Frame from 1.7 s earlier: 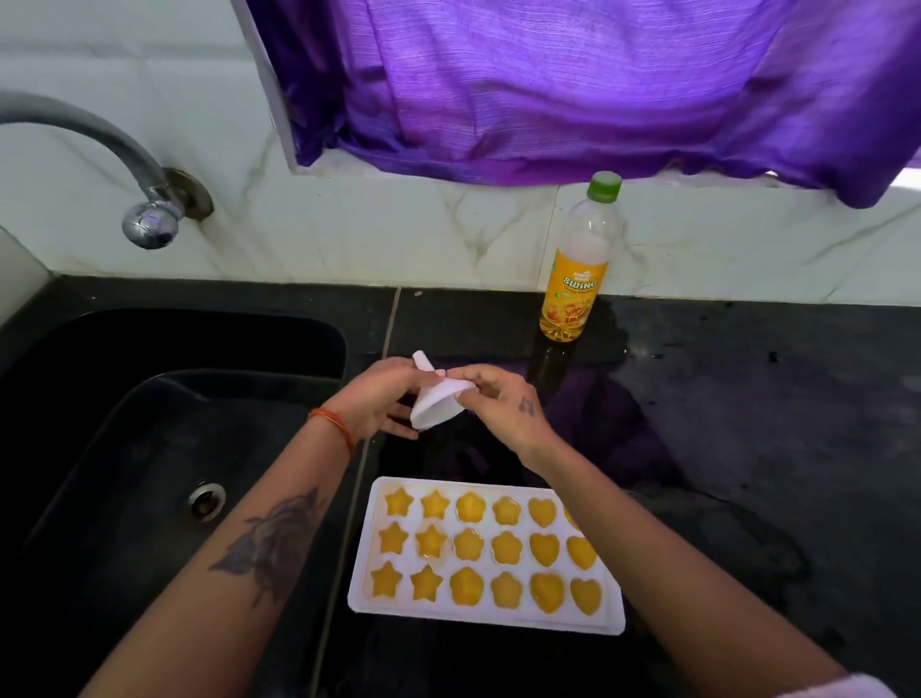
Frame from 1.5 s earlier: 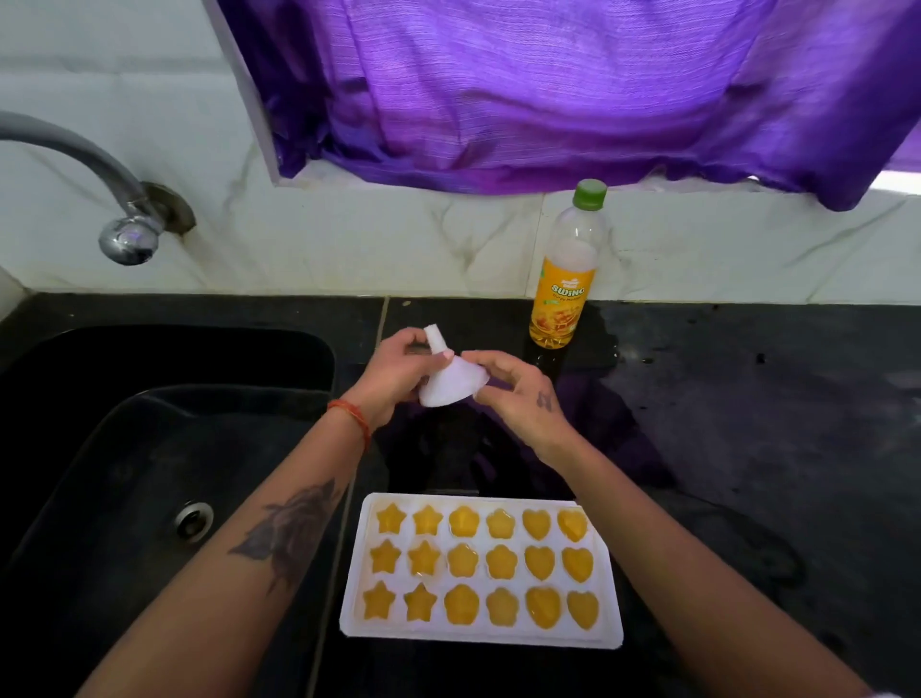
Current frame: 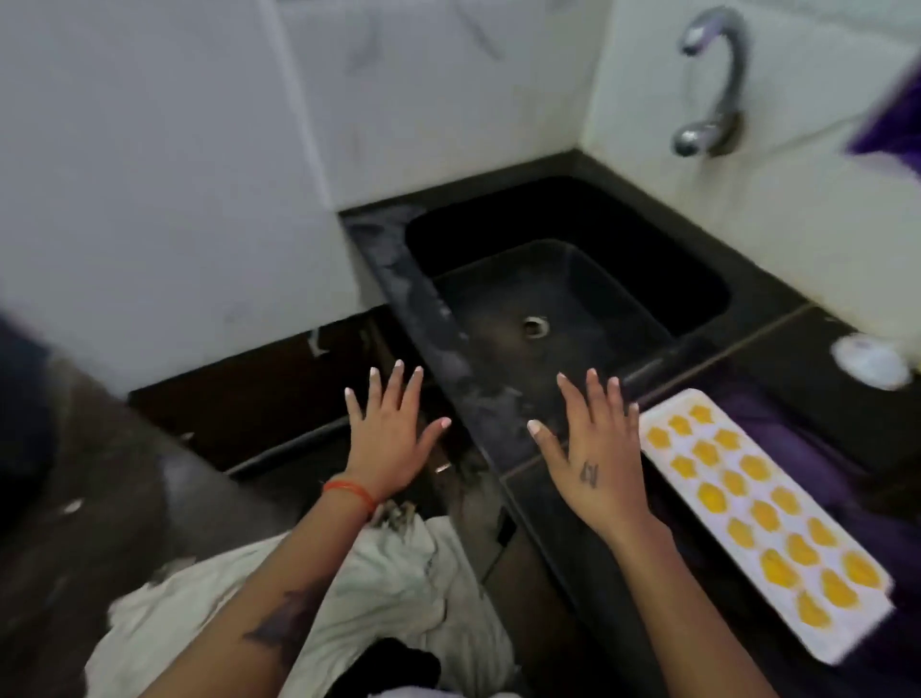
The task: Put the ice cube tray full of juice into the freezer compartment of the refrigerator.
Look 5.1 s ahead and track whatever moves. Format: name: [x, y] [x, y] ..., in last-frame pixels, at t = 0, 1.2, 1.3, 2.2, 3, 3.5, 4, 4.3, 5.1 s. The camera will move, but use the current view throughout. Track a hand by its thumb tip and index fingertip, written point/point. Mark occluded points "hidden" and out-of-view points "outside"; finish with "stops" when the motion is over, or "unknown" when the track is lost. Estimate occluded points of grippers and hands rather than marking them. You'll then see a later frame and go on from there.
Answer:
right hand: [533, 417]/[561, 371] outside outside unknown

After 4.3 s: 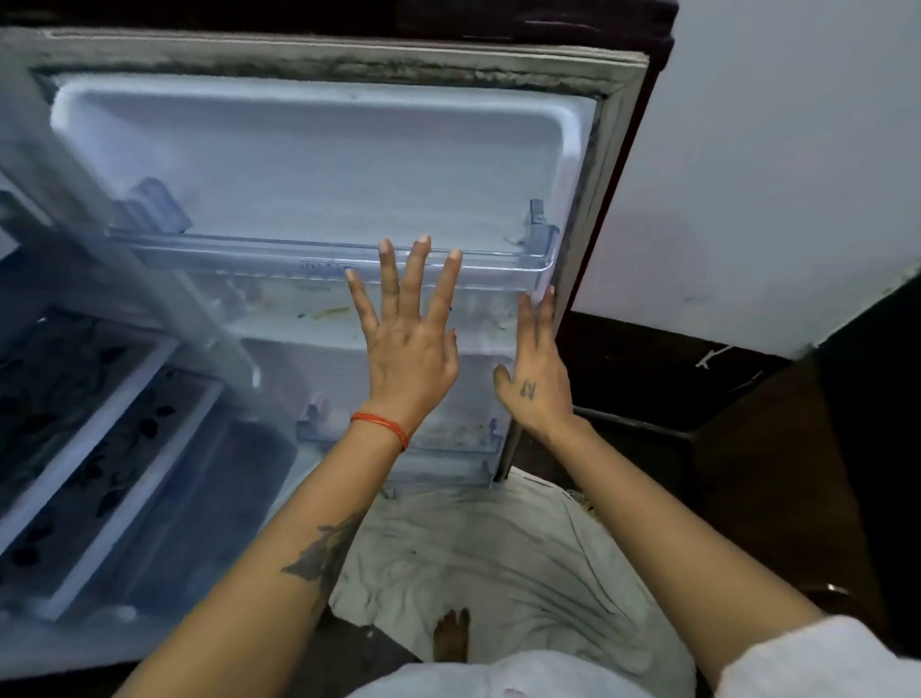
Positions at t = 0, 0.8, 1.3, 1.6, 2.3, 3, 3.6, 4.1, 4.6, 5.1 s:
white ice cube tray with shaped molds: hidden hidden outside outside outside outside outside [665, 475] [392, 418] [200, 441]
maroon refrigerator door: [353, 281] [387, 228] [372, 256] stops
left hand: [447, 328]/[450, 247] [489, 269]/[478, 252] [904, 627]/[895, 589] outside outside outside outside [538, 446]/[534, 438] [281, 462]/[285, 457] [88, 552]/[86, 547]
right hand: [498, 362]/[526, 289] [562, 397]/[563, 378] outside outside outside outside outside [783, 534]/[780, 511] [496, 411]/[496, 393] [304, 384]/[299, 377]

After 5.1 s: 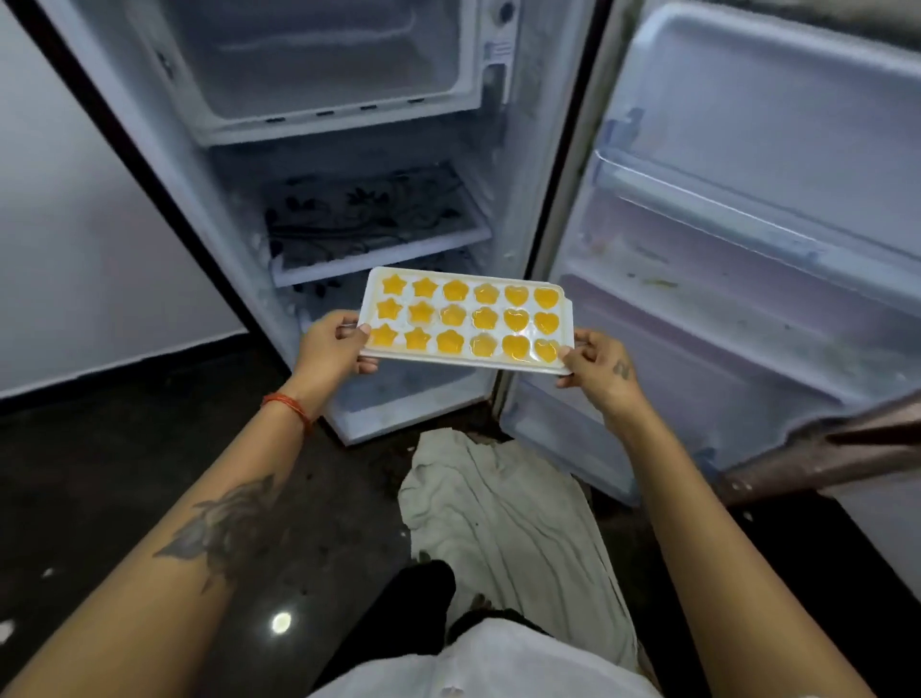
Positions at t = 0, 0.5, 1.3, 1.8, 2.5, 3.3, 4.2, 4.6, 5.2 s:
white ice cube tray with shaped molds: [468, 319] [372, 227] [339, 82] [326, 68] stops
maroon refrigerator door: [734, 281] [734, 281] [734, 281] [734, 281] [734, 281] [825, 291] [889, 341] [753, 362] [514, 399]
left hand: [366, 325]/[365, 320] [269, 258]/[276, 249] [248, 126]/[249, 112] [250, 108]/[246, 98] [373, 213]/[354, 187] [597, 436]/[592, 415] [761, 531]/[741, 473] unknown
right hand: [561, 345]/[559, 336] [462, 235]/[461, 231] [425, 87]/[421, 85] [408, 73]/[403, 75] [450, 164]/[456, 147] [886, 300]/[897, 258] [794, 447]/[868, 349] [555, 615]/[550, 486] [547, 626]/[541, 591]

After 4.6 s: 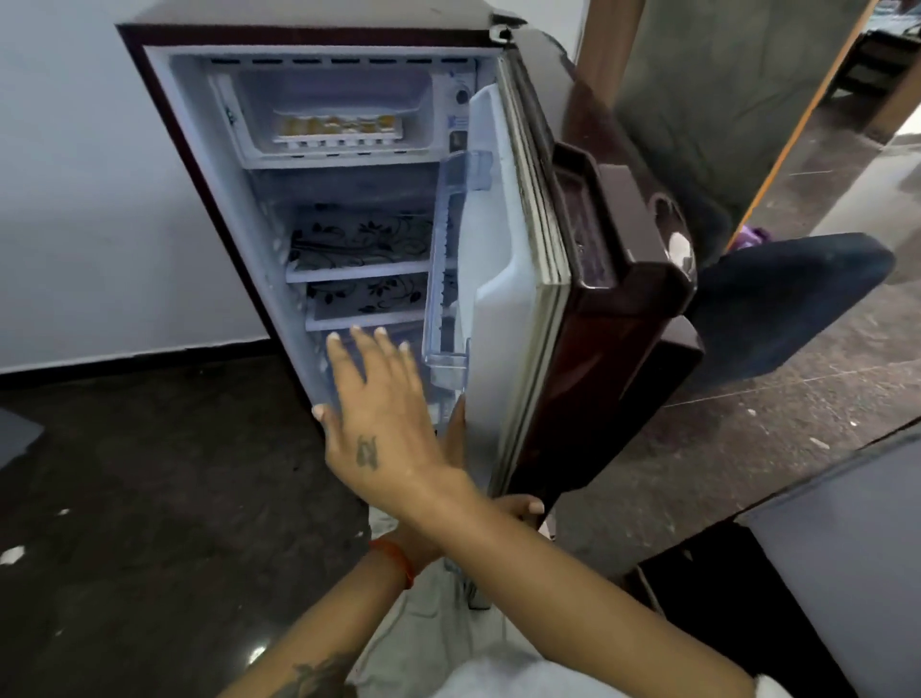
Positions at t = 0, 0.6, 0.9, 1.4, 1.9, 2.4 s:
maroon refrigerator door: [519, 298] [307, 299] [265, 257] [286, 179] [296, 164] [298, 167]
right hand: [326, 397]/[342, 325] [307, 384]/[298, 349] [305, 322]/[344, 276] [201, 255]/[210, 192] [199, 209]/[208, 159] [244, 278]/[270, 252]

